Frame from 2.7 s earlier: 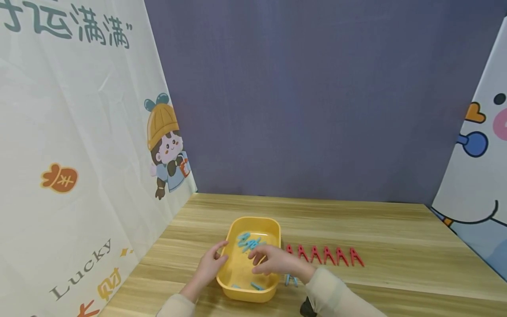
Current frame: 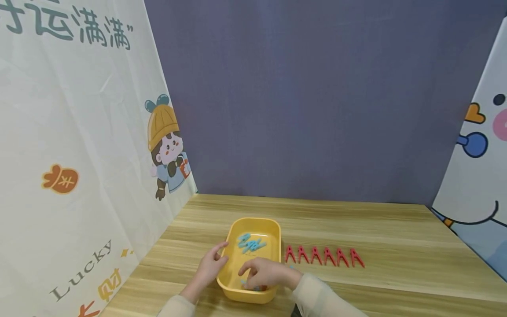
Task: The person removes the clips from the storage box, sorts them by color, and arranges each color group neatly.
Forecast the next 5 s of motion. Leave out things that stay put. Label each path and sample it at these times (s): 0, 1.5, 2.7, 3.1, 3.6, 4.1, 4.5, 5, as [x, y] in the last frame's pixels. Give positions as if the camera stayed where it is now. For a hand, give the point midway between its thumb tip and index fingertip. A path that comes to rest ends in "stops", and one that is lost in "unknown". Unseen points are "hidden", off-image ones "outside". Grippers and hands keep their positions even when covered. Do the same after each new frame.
blue plastic clothes clip: [247, 284] [250, 265] [260, 254] [269, 251] [277, 250] [287, 255] [293, 258] [300, 263]
right hand: [243, 284] [251, 263] [256, 255] [266, 248] [277, 247] [286, 255] [295, 256] [302, 262]

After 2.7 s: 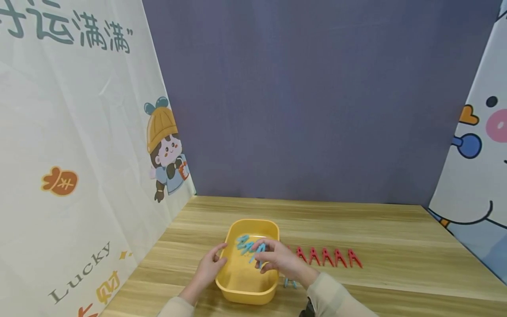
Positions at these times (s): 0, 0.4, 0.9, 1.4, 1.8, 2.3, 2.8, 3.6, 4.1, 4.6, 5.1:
blue plastic clothes clip: [259, 254] [267, 252] [275, 250] [285, 255] [291, 258] [299, 263] [303, 271] [305, 277] stops
right hand: [255, 256] [264, 249] [276, 248] [285, 256] [293, 257] [300, 263] [304, 272] [307, 279] [307, 272] [300, 255] [289, 248]

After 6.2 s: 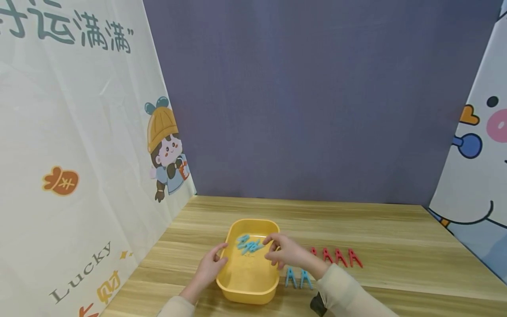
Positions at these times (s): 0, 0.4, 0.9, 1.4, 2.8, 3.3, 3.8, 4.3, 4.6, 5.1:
blue plastic clothes clip: hidden hidden hidden hidden [235, 288] [235, 287] [236, 285] [232, 281] [234, 273] [238, 263]
right hand: [266, 254] [259, 260] [252, 272] [247, 282] [244, 297] [244, 295] [243, 293] [238, 285] [240, 277] [243, 268]

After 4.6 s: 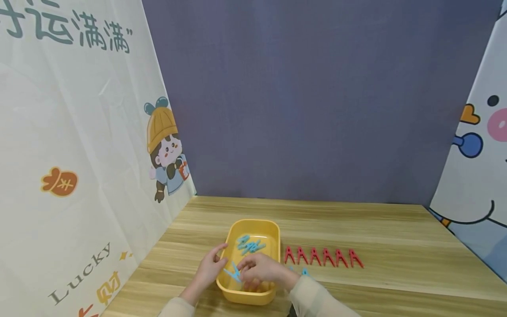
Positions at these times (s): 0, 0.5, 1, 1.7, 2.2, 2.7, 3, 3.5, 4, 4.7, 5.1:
blue plastic clothes clip: [234, 274] [238, 263] [248, 259] [258, 251] [265, 248] [271, 244] [275, 242] [282, 241] [288, 240] [294, 239] [298, 238]
right hand: [240, 278] [243, 269] [251, 265] [262, 258] [270, 254] [275, 251] [280, 250] [286, 248] [292, 247] [299, 245] [302, 244]

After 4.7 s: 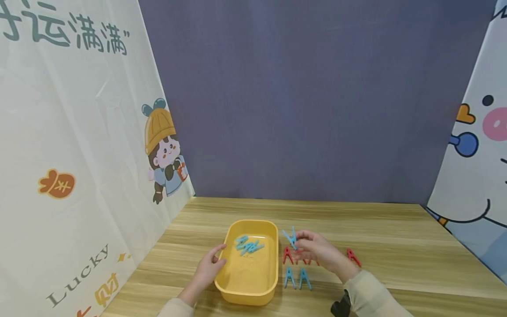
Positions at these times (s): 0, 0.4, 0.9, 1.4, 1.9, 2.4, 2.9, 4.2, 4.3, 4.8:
blue plastic clothes clip: [292, 239] [295, 239] [298, 239] [302, 242] [305, 247] [306, 249] [309, 255] [320, 265] [319, 266] [319, 272]
right hand: [296, 245] [299, 244] [303, 245] [307, 249] [311, 253] [313, 253] [315, 255] [319, 263] [319, 264] [318, 271]

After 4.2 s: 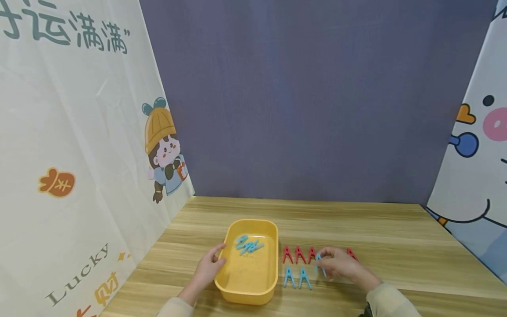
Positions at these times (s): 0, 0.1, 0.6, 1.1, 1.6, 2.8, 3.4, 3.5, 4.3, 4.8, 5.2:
blue plastic clothes clip: [320, 265] [319, 266] [319, 272] [318, 276] [319, 278] [318, 278] [318, 278] [318, 278] [318, 278] hidden hidden
right hand: [319, 263] [319, 264] [318, 270] [318, 275] [319, 277] [312, 258] [292, 244] [289, 243] [273, 240] [264, 241] [255, 244]

